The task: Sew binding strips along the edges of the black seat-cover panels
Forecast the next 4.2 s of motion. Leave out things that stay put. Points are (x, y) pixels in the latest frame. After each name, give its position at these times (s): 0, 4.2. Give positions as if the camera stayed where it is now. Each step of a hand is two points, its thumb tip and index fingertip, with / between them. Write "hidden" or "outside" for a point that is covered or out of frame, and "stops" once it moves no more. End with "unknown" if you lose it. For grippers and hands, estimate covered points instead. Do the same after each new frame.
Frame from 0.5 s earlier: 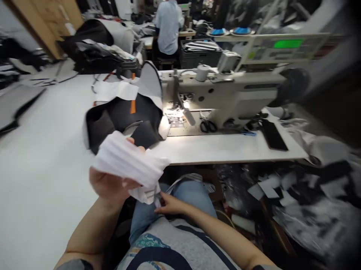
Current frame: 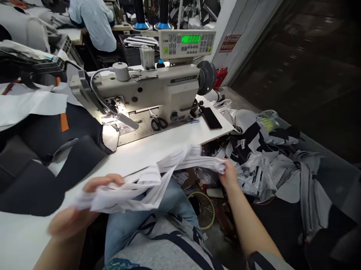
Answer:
right hand: (221, 160)/(216, 159) (197, 109)/(198, 110)

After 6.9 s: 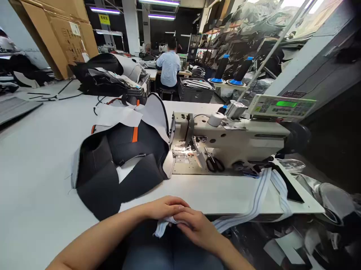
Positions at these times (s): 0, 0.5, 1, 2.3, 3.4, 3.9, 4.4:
white striped binding strip: (240, 218) (233, 206) (240, 215) (228, 204) (232, 209) (227, 208) (227, 218)
left hand: (186, 210)/(190, 212) (179, 193)/(184, 192) (168, 199)/(173, 196) (171, 170)/(172, 163) (179, 186)/(169, 183) (186, 208)/(197, 201) (176, 177)/(178, 177)
right hand: (180, 226)/(171, 224) (180, 195)/(175, 180) (186, 174)/(186, 160) (186, 169)/(188, 158) (205, 199)/(203, 189) (198, 206)/(187, 193) (200, 231)/(195, 231)

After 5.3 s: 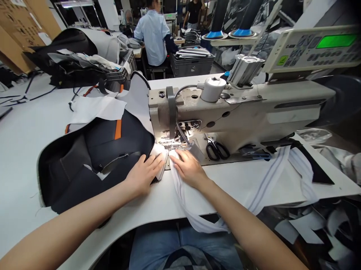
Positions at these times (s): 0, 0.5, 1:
white striped binding strip: (220, 225) (221, 221) (212, 223)
left hand: (150, 181)/(164, 161) (159, 166)/(167, 160) (156, 163)/(168, 154)
right hand: (176, 163)/(171, 156) (171, 168)/(169, 155) (169, 168)/(168, 154)

